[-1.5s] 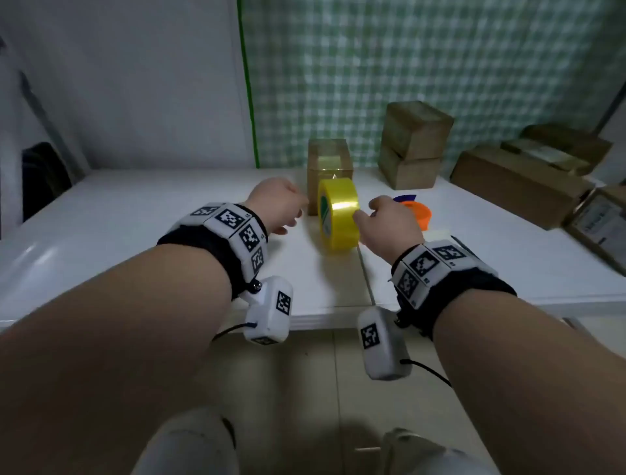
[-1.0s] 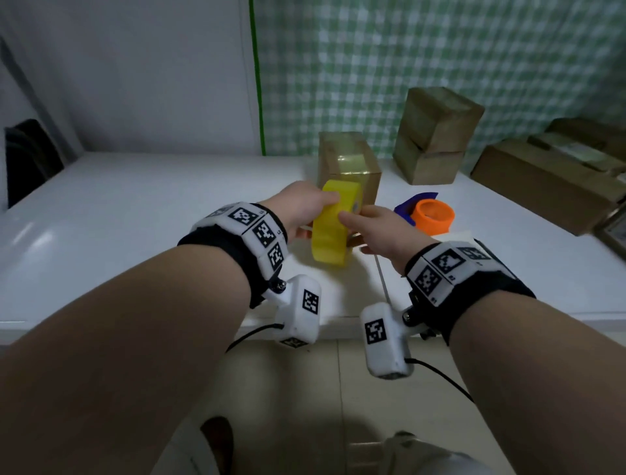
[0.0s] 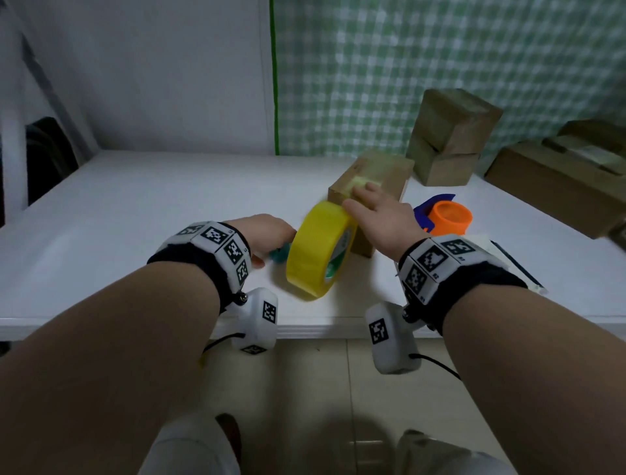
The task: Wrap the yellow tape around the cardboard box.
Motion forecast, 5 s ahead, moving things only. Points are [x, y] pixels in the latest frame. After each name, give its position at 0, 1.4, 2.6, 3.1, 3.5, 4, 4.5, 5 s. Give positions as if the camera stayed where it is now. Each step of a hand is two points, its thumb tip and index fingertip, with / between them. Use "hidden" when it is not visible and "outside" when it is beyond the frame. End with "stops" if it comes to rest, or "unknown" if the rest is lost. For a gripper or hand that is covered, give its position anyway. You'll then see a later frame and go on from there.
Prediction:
yellow tape roll: [321, 249] [321, 249] [303, 256] stops
small taped cardboard box: [372, 194] [365, 207] [363, 194] stops
small teal paper cutter: [280, 254] [365, 162] [361, 171] [358, 157] [344, 191] [335, 198] [332, 204] [339, 205]
left hand: [293, 244]/[295, 245] [337, 172]/[328, 165] [336, 213]/[329, 227] [334, 206]/[329, 219] [321, 204]/[322, 216] stops
right hand: [345, 199]/[351, 186] [358, 163]/[359, 162] [344, 193]/[348, 189] [366, 160]/[347, 136] [345, 189]/[347, 192] [336, 196]/[341, 199] [333, 200]/[340, 203] [339, 206]/[345, 209]

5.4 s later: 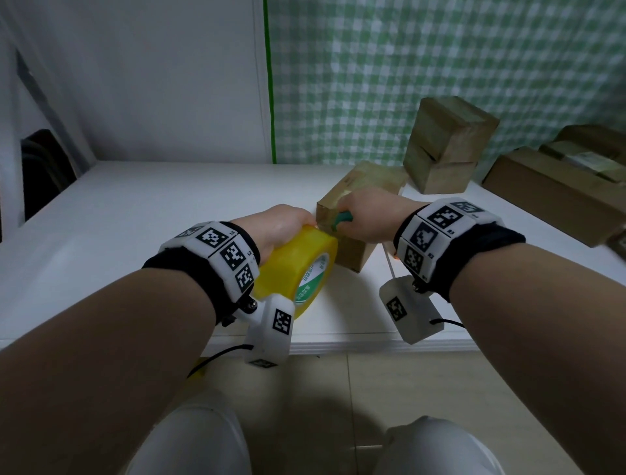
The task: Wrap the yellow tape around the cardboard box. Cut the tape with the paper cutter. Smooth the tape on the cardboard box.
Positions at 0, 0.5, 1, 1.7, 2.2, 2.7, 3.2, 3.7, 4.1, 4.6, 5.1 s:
yellow tape roll: [298, 267] [299, 268] [298, 269] [297, 268] [265, 255] [257, 262] [271, 264] [277, 260] stops
small teal paper cutter: [342, 218] [336, 227] [338, 226] [341, 226] [345, 226] [355, 292] [363, 292] stops
left hand: [321, 222]/[318, 233] [323, 223]/[319, 232] [319, 223]/[315, 235] [319, 225]/[313, 236] [285, 214]/[280, 222] [291, 258]/[295, 235] [293, 239]/[291, 221] [344, 221]/[347, 196] [351, 223]/[344, 199] [340, 248]/[342, 201] [355, 240]/[339, 209]
right hand: [340, 221]/[347, 224] [339, 226]/[340, 225] [337, 232]/[337, 226] [343, 226]/[347, 226] [343, 229]/[354, 231] [357, 289]/[358, 285] [399, 229]/[393, 232] [369, 208]/[357, 202] [366, 216]/[358, 203] stops

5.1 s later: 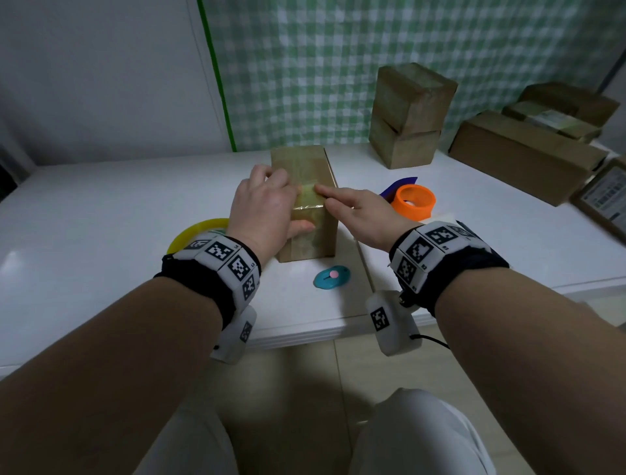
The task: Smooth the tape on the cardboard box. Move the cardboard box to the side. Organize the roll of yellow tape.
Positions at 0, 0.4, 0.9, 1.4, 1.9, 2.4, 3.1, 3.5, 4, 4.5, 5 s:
yellow tape roll: [206, 254] [206, 254] [206, 254] [206, 254] [206, 254] [222, 253] [226, 255] [236, 234] [254, 266] [252, 273] [251, 274]
small taped cardboard box: [305, 203] [306, 203] [307, 203] [300, 202] [297, 201] [324, 161] [340, 144] [341, 152] stops
left hand: [315, 224]/[296, 193] [324, 222]/[287, 211] [338, 220]/[292, 218] [304, 224]/[297, 192] [264, 198]/[275, 184] [268, 232]/[241, 213] [267, 244]/[241, 243] [259, 213]/[237, 175] [270, 232]/[260, 200] [258, 213]/[259, 214] [260, 204]/[259, 204]
right hand: [324, 201]/[314, 189] [331, 195]/[316, 186] [331, 189]/[315, 186] [297, 216]/[295, 181] [275, 209]/[305, 174] [315, 164]/[337, 140] [312, 162]/[320, 148] [278, 195]/[288, 192] [275, 222]/[277, 201] [273, 222]/[274, 203] [273, 213]/[273, 215]

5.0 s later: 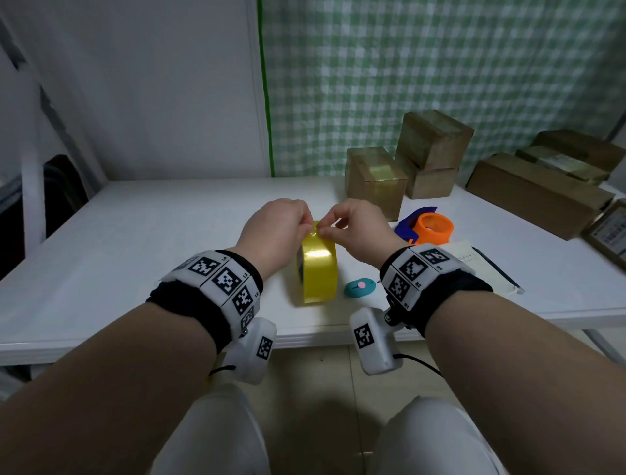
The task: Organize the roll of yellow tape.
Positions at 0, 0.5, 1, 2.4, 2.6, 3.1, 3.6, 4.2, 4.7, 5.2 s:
yellow tape roll: [317, 264] [315, 260] [315, 258] [319, 262] [320, 262] [320, 264] [320, 262] [309, 254] [287, 220] [318, 224]
small teal paper cutter: [360, 288] [360, 288] [360, 288] [360, 288] [360, 288] [360, 288] [360, 288] [360, 288] [339, 268] hidden
left hand: [309, 219]/[307, 220] [305, 222]/[306, 222] [301, 215]/[303, 215] [309, 233]/[311, 224] [312, 231]/[312, 221] [315, 228]/[315, 229] [311, 223]/[304, 229] [303, 219]/[306, 239] [293, 220]/[290, 223] [319, 240]/[312, 238]
right hand: [317, 228]/[317, 229] [322, 217]/[321, 217] [324, 217]/[315, 216] [330, 230]/[322, 223] [327, 232]/[323, 226] [318, 230]/[318, 228] [320, 222]/[332, 230] [339, 232]/[339, 241] [339, 266]/[352, 258] [351, 225]/[345, 228]

